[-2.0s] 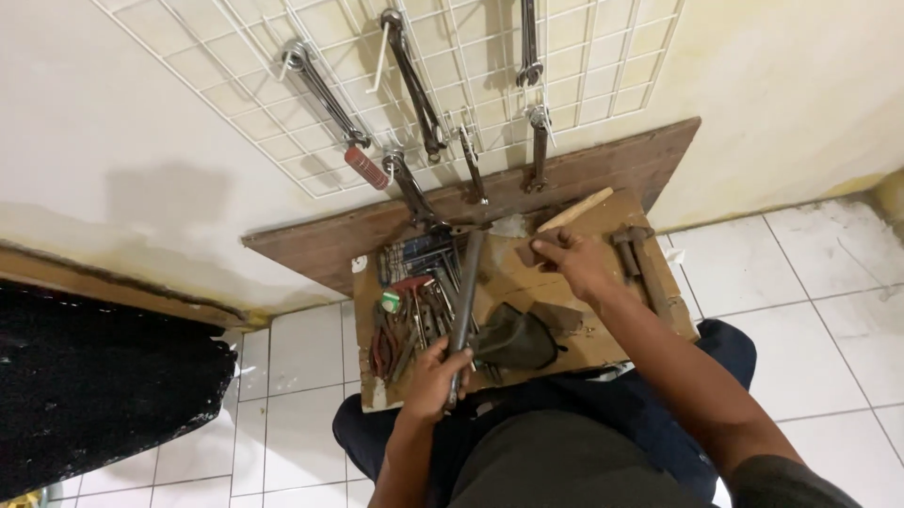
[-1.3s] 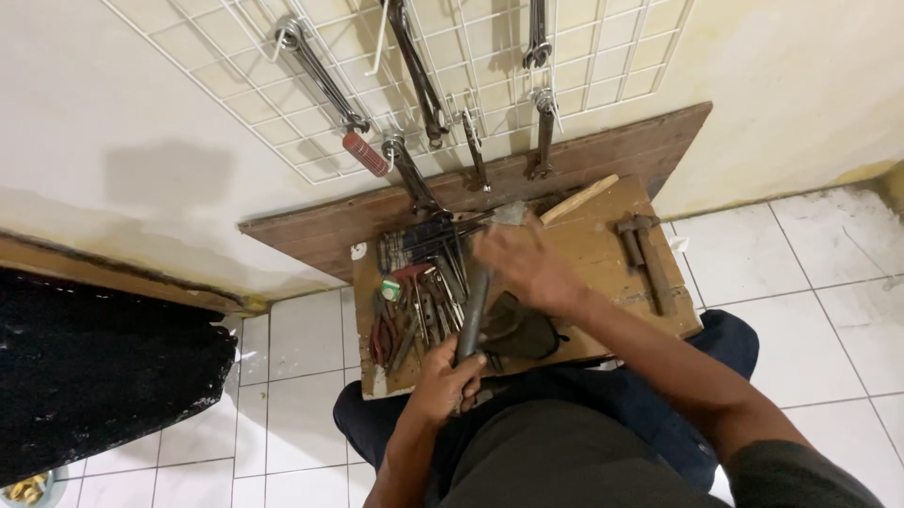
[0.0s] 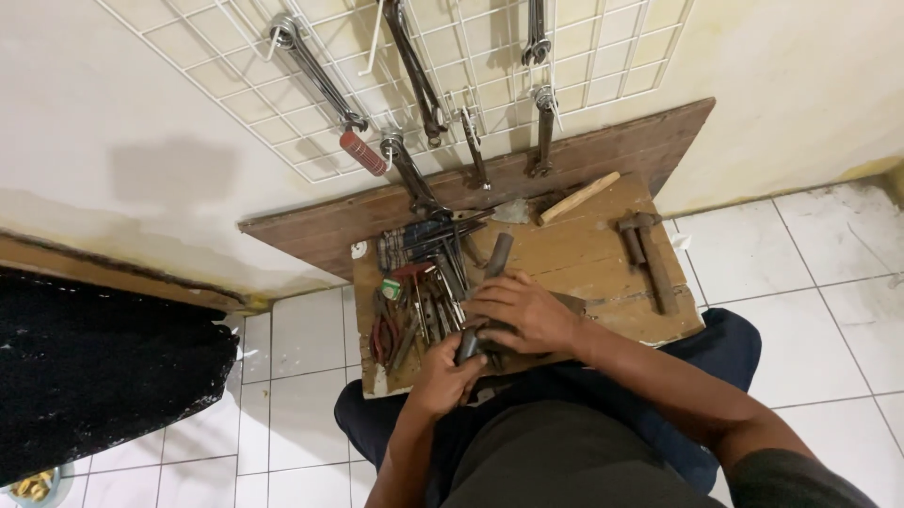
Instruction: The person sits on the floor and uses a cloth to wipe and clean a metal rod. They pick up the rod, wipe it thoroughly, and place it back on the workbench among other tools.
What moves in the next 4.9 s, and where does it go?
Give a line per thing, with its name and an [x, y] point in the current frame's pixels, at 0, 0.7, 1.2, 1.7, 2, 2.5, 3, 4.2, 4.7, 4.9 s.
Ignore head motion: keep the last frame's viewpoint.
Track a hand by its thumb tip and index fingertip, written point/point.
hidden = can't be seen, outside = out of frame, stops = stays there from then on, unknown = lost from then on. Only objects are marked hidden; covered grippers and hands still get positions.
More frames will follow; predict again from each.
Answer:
grey metal rod: [480, 313] [476, 304] [481, 310] [480, 314] [481, 317] [474, 305] [480, 295] [488, 312] [479, 310] [464, 298]
small brown sandpaper piece: [476, 319] [465, 312] [499, 239] [498, 252] [498, 260] [483, 284] [469, 307] hidden [510, 222] [464, 304]
left hand: [481, 362]/[483, 348] [477, 359]/[475, 352] [479, 361]/[475, 334] [480, 364]/[479, 359] [476, 359]/[487, 344] [473, 349]/[474, 347] [475, 352]/[475, 343] [484, 362]/[484, 357] [477, 355]/[483, 346] [466, 350]/[469, 344]
right hand: [484, 333]/[468, 309] [496, 337]/[461, 323] [501, 283]/[483, 268] [496, 301]/[475, 291] [500, 299]/[481, 272] [484, 317]/[464, 295] [483, 334]/[461, 316] [490, 306]/[480, 290] [504, 264]/[488, 252] [478, 322]/[456, 311]

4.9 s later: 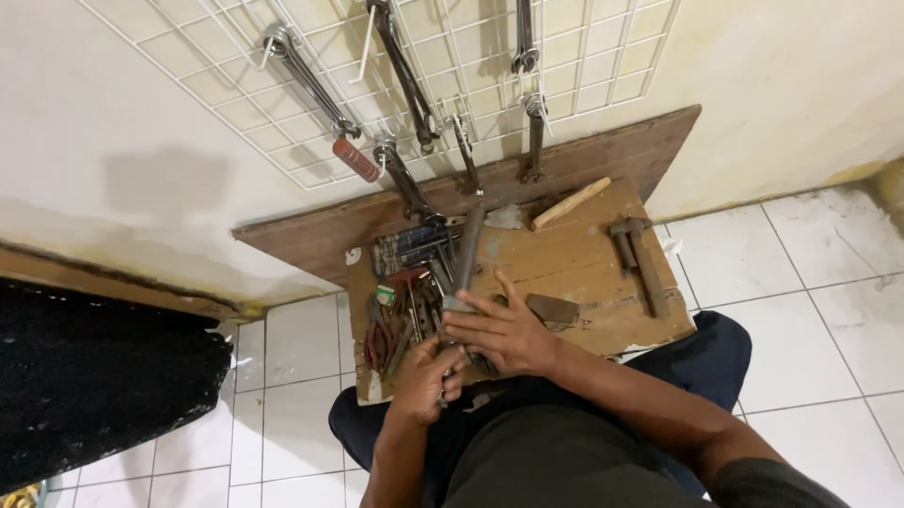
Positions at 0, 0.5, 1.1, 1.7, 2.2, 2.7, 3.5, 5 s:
grey metal rod: [459, 299] [472, 308] [474, 306] [469, 298] [479, 314] [474, 302] [481, 313] [479, 313]
small brown sandpaper piece: [458, 305] hidden hidden [530, 237] [497, 263] hidden hidden hidden
left hand: [461, 351]/[464, 345] [468, 349]/[456, 331] [471, 348]/[456, 329] [471, 344]/[472, 340] [478, 365]/[478, 358] [473, 363]/[473, 355] [480, 364]/[482, 355] [477, 369]/[469, 346]
right hand: [472, 323]/[450, 312] [486, 284]/[472, 274] [483, 299]/[474, 287] [538, 255]/[519, 245] [515, 266]/[489, 251] [479, 349]/[455, 328] [476, 333]/[463, 323] [476, 335]/[473, 330]

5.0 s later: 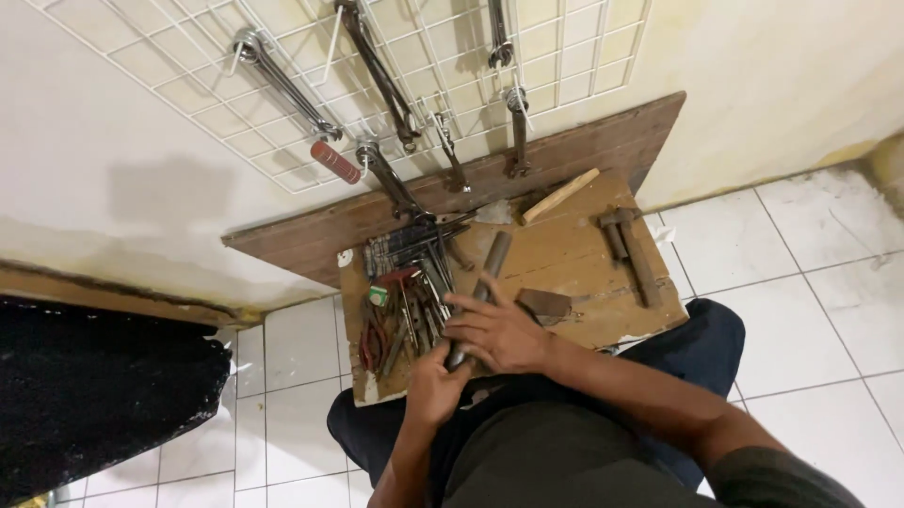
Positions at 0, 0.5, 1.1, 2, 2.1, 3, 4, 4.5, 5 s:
grey metal rod: [472, 310] [470, 299] [457, 303] [437, 282] [445, 288] [483, 307] stops
small brown sandpaper piece: hidden [528, 251] [525, 261] [521, 274] [521, 243] [507, 231] [519, 235] [514, 231] [509, 227]
left hand: [471, 366]/[463, 343] [421, 341]/[428, 312] [423, 268]/[429, 263] [453, 311]/[450, 308] [461, 318]/[457, 313] [475, 354]/[478, 348] [459, 356]/[463, 341] [478, 348]/[477, 339] [473, 348]/[471, 329]
right hand: [467, 333]/[465, 328] [519, 237]/[519, 242] [498, 348]/[496, 345] [530, 293]/[521, 279] [520, 263]/[506, 241] [503, 269]/[486, 254] [526, 243]/[515, 234] [491, 283]/[480, 276] [499, 266]/[486, 252]

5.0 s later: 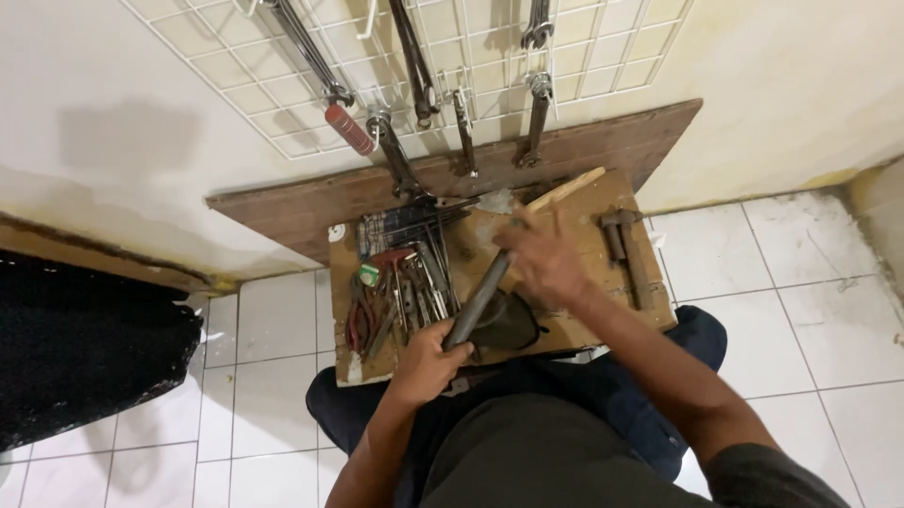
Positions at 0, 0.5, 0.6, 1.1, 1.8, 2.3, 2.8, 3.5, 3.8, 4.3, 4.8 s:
grey metal rod: [479, 299] [456, 290] [454, 287] [465, 299] [474, 300] [453, 278] [474, 303] [473, 298] [472, 304] [475, 290] [470, 297]
small brown sandpaper piece: [516, 226] [573, 209] [557, 224] hidden hidden [520, 250] [510, 216] [507, 210] [506, 208] [504, 204] [502, 236]
left hand: [467, 345]/[464, 325] [453, 336]/[455, 328] [454, 330]/[453, 319] [466, 341]/[464, 322] [470, 349]/[468, 331] [450, 324]/[456, 310] [469, 354]/[470, 334] [470, 346]/[461, 320] [465, 347]/[467, 343] [465, 352]/[471, 333] [462, 355]/[460, 330]
right hand: [502, 264]/[489, 249] [580, 206]/[571, 202] [569, 215]/[563, 211] [474, 314]/[453, 290] [490, 302]/[471, 288] [524, 259]/[507, 250] [500, 261]/[483, 233] [496, 271]/[477, 258] [486, 297]/[465, 281] [501, 246]/[485, 230] [471, 329]/[459, 306]

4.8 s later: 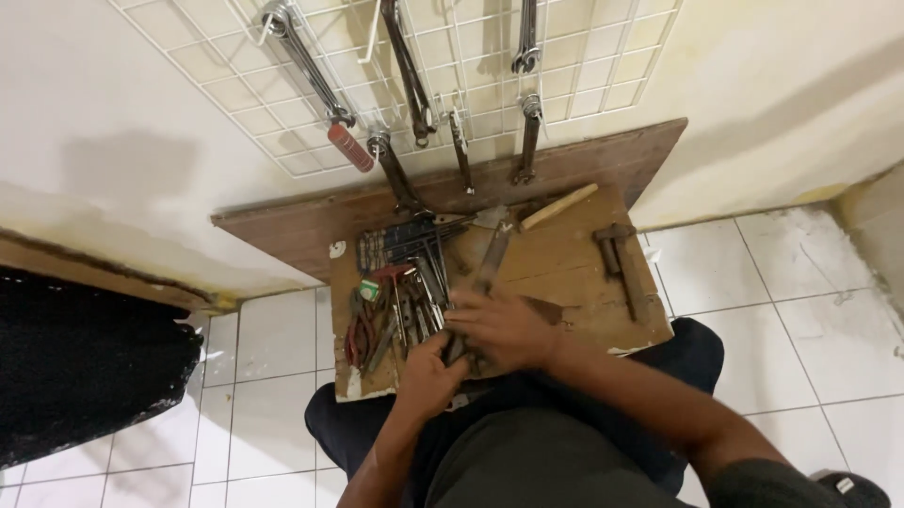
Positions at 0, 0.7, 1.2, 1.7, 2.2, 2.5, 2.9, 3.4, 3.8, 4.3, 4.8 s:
small brown sandpaper piece: [504, 245] [501, 284] [500, 255] [498, 218] hidden hidden hidden hidden hidden hidden hidden
left hand: [467, 364]/[464, 339] [460, 336]/[469, 322] [471, 352]/[465, 330] [462, 355]/[462, 340] [460, 343]/[455, 320] [463, 342]/[453, 319] [463, 348]/[456, 323] [462, 349]/[450, 322] [462, 348]/[452, 324] [462, 353]/[464, 346] [466, 361]/[466, 353]
right hand: [475, 338]/[463, 315] [500, 255]/[490, 265] [478, 309]/[452, 298] [497, 264]/[477, 246] [478, 302]/[448, 289] [491, 264]/[468, 241] [483, 304]/[451, 288] [488, 285]/[467, 269] [495, 294]/[465, 276] [480, 319]/[455, 304] [499, 282]/[476, 265]

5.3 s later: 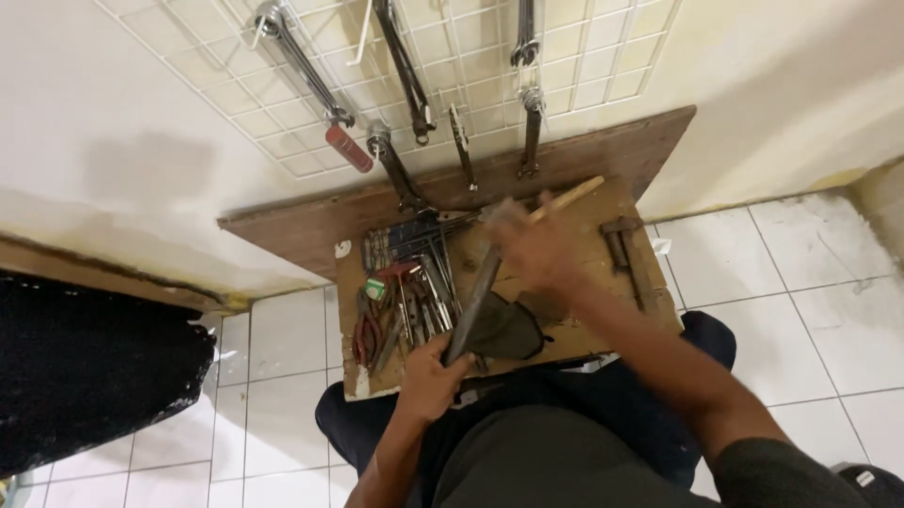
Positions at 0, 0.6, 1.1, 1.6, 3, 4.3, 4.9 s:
grey metal rod: [476, 301] [472, 304] [474, 309] [460, 302] [477, 296] [451, 265] [465, 288]
small brown sandpaper piece: [500, 216] [522, 212] [538, 209] [528, 225] [502, 281] [518, 291] hidden
left hand: [466, 362]/[463, 341] [464, 362]/[460, 343] [467, 360]/[464, 346] [456, 330]/[459, 319] [468, 350]/[461, 319] [498, 299]/[493, 286] [477, 326]/[475, 320]
right hand: [498, 261]/[484, 246] [484, 314]/[461, 297] [534, 221]/[518, 209] [537, 241]/[527, 240] [505, 255]/[488, 260] [519, 304]/[510, 292] [511, 286]/[496, 259]

